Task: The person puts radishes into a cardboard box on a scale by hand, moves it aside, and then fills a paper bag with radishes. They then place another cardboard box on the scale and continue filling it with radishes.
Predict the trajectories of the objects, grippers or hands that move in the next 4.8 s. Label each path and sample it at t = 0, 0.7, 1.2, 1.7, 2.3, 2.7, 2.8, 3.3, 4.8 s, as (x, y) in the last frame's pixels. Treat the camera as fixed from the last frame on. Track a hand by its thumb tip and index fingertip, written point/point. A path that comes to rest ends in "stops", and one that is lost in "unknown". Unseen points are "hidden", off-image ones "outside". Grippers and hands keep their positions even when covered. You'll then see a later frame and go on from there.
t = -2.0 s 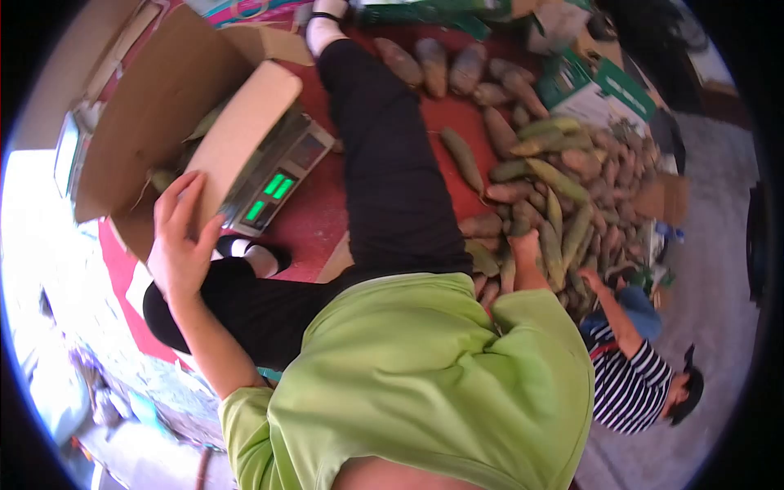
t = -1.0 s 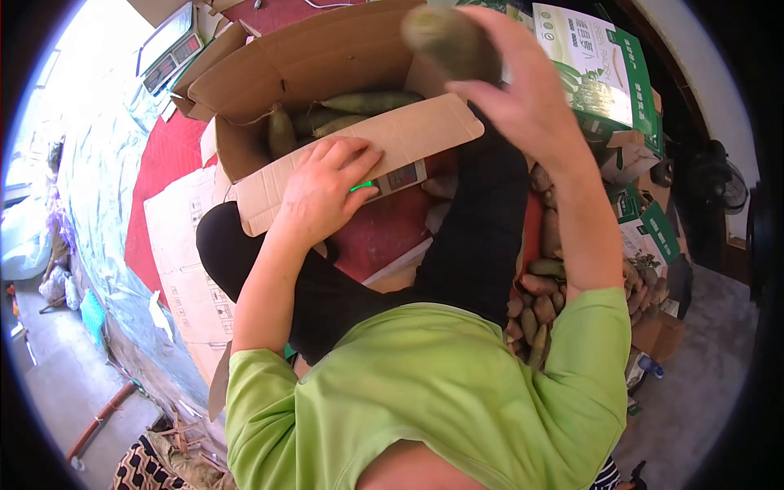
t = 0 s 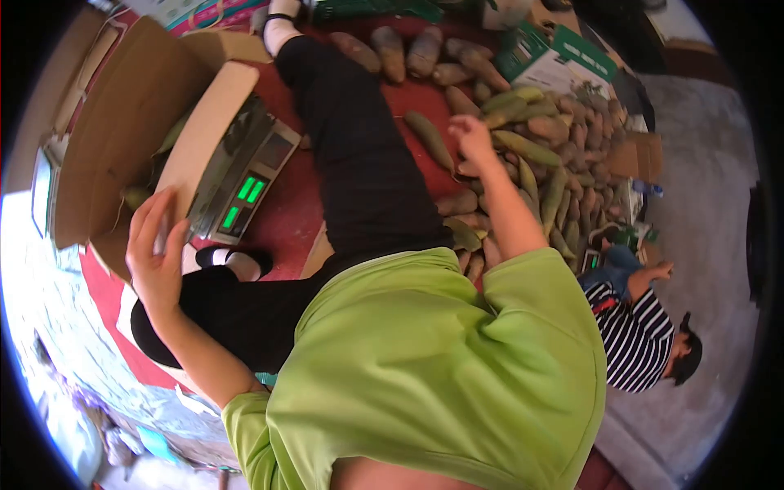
long dark green radish: hidden (524, 205) (523, 207) (489, 109) (208, 48) (168, 164) stops
curved yellow-green radish: (462, 233) (462, 233) (462, 233) (462, 233) (462, 233) (462, 233) (462, 233) (462, 233) (466, 213)
left hand: (177, 223)/(167, 194) (155, 221)/(149, 201) (177, 226)/(165, 204) (219, 224)/(206, 197) (220, 228)/(204, 201) (211, 230)/(196, 201) (203, 231)/(188, 201) (117, 252)/(109, 230) (151, 247)/(137, 224)
right hand: (448, 130)/(448, 123) (527, 212)/(540, 200) (517, 220)/(535, 206) (490, 137)/(504, 113) (177, 78)/(140, 50) (187, 74)/(171, 49) (274, 37)/(265, 14) (463, 175)/(467, 168) (470, 220)/(473, 193)

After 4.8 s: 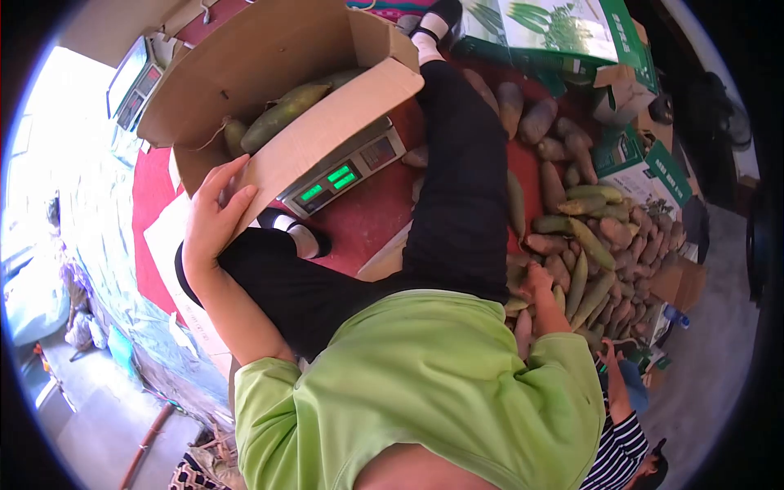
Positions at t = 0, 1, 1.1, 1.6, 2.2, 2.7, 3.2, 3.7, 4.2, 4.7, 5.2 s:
curved yellow-green radish: (519, 282) (530, 207) (528, 217) (544, 147) (310, 22) (319, 72) stops
left hand: (250, 188)/(244, 159) (208, 180)/(200, 157) (209, 180)/(201, 157) (239, 190)/(236, 169) (200, 178)/(195, 157) (164, 185)/(162, 171) (135, 200)/(136, 186) (139, 197)/(140, 183) (155, 188)/(160, 181) (183, 169)/(180, 190) (187, 170)/(189, 190)
right hand: (520, 289)/(532, 267) (531, 227)/(542, 210) (528, 236)/(539, 219) (550, 178)/(566, 156) (340, 27)/outside (416, 41)/(415, 35) (415, 51)/(414, 44) (413, 52)/(411, 49) (417, 46)/(418, 45) (381, 19)/(406, 25) (366, 24)/(391, 29)

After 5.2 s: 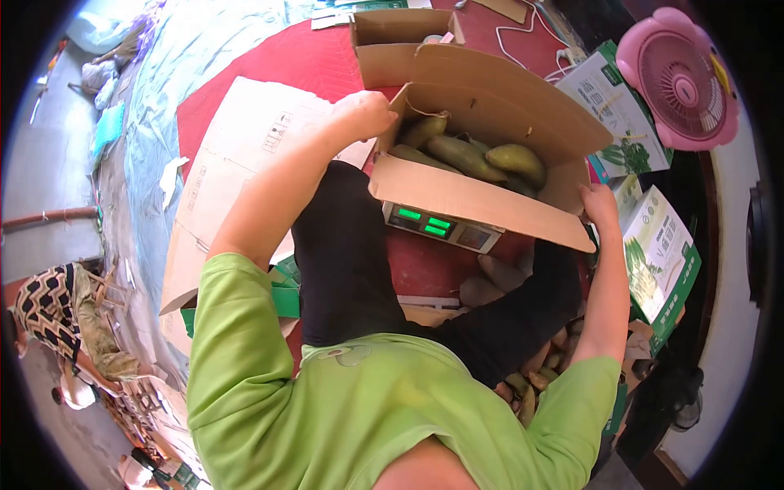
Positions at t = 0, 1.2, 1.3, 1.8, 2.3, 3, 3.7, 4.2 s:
cardboard box with brown open flaps: (484, 153) (226, 228) (239, 242) (220, 234) (224, 228) (243, 260) (222, 251) (222, 251)
left hand: (396, 113)/(373, 124) (169, 248)/(168, 253) (174, 264)/(173, 269) (189, 218)/(189, 218) (308, 195)/(301, 180) (309, 265)/(306, 257) (318, 212)/(318, 203) (489, 144)/(494, 124)
right hand: (580, 185)/(583, 199) (283, 186)/(292, 179) (278, 186)/(290, 182) (416, 126)/(416, 128) (582, 232)/(577, 229) (591, 272)/(586, 269) (531, 362)/(530, 360) (568, 353)/(570, 350)

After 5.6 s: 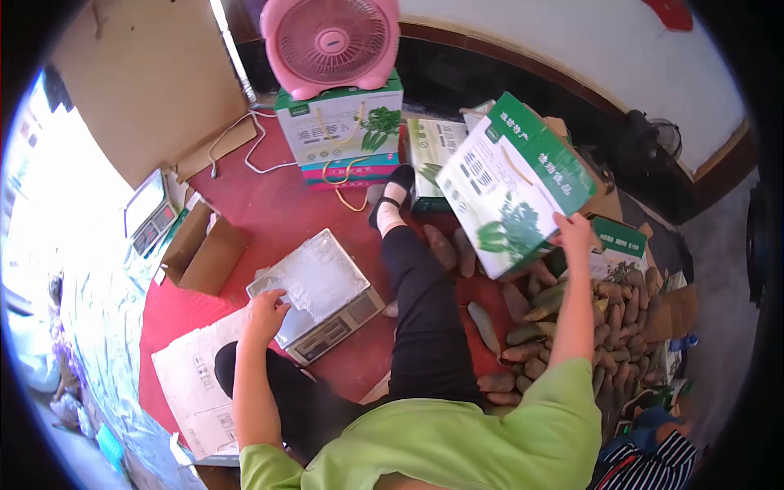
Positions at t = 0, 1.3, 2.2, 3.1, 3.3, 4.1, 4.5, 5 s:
green and white printed carton: (514, 184) (282, 269) stops
slender grey-green radish: (484, 328) (484, 328) (484, 328) (484, 328) (484, 324) (467, 328) (473, 324) (462, 228)
left hand: (287, 307)/(283, 294) (283, 326)/(277, 309) (289, 325)/(287, 307) (285, 320)/(285, 304) (287, 321)/(286, 306) (291, 321)/(288, 307) (282, 307)/(280, 295) (262, 308)/(258, 304)
right hand: (554, 213)/(555, 218) (360, 256)/(352, 247) (501, 340)/(500, 336) (490, 373)/(495, 365) (492, 353)/(500, 342) (465, 349)/(479, 336) (474, 345)/(483, 334) (474, 260)/(478, 232)

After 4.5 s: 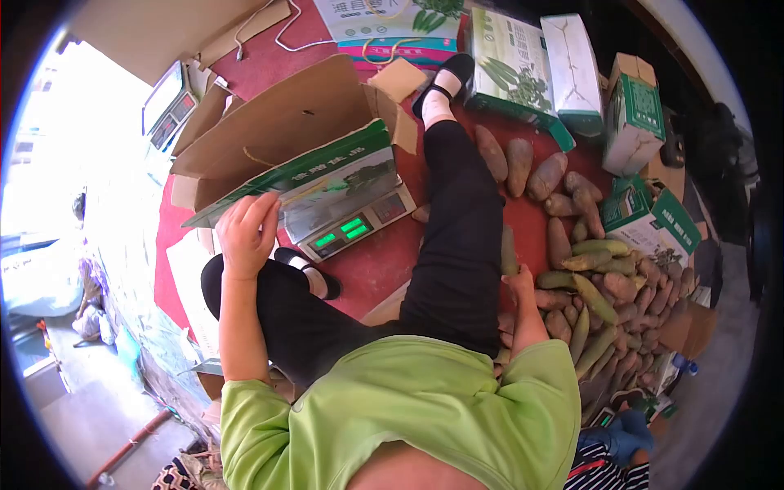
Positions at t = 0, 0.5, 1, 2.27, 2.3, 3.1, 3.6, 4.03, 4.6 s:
slender grey-green radish: (508, 252) (527, 142) (307, 138) hidden hidden hidden hidden hidden hidden
reddish-brown radish: (513, 324) (513, 324) (513, 324) (513, 324) (513, 324) (512, 324) (497, 327) (512, 296) (540, 223)
left hand: (279, 208)/(277, 194) (253, 210)/(247, 205) (255, 220)/(259, 214) (271, 208)/(268, 197) (270, 207)/(267, 196) (267, 201)/(261, 192) (271, 205)/(267, 198) (269, 213)/(271, 203) (269, 230)/(272, 221)
right hand: (504, 277)/(516, 267) (534, 186)/(547, 154) (350, 130)/(323, 109) (520, 311)/(522, 305) (514, 325)/(517, 320) (515, 327)/(518, 316) (493, 327)/(491, 319) (512, 318)/(512, 311) (552, 232)/(568, 216)

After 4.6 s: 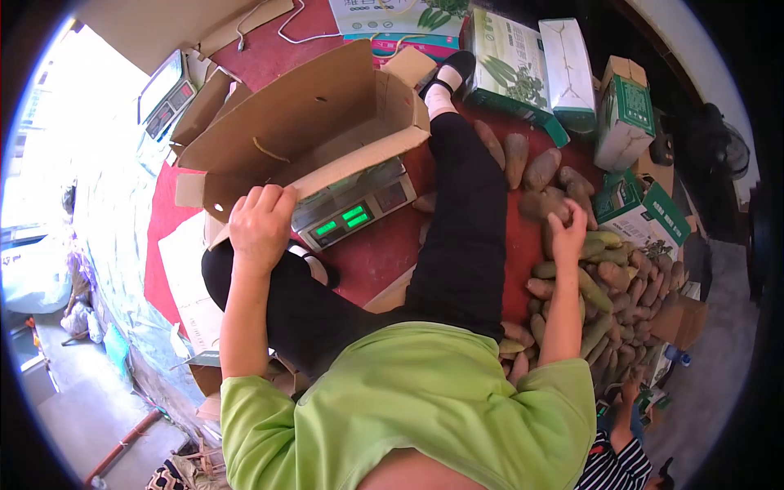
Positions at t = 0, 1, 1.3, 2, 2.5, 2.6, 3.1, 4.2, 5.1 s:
short green radish: (515, 344) (515, 344) (515, 344) (515, 344) (520, 344) (519, 344) (531, 288) hidden hidden
left hand: (287, 202)/(291, 192) (288, 192)/(290, 183) (292, 185)/(296, 176) (290, 178)/(285, 171) (292, 178)/(292, 170) (292, 177)/(292, 170) (293, 174)/(290, 166) (296, 178)/(297, 170) (294, 174)/(298, 166)
right hand: (553, 217)/(567, 201) (433, 96)/(431, 81) (534, 203)/(537, 193) (484, 348)/(488, 338) (484, 344)/(490, 333) (482, 346)/(489, 335) (505, 304)/(522, 291) (447, 118)/(452, 102) (479, 253)/(495, 243)

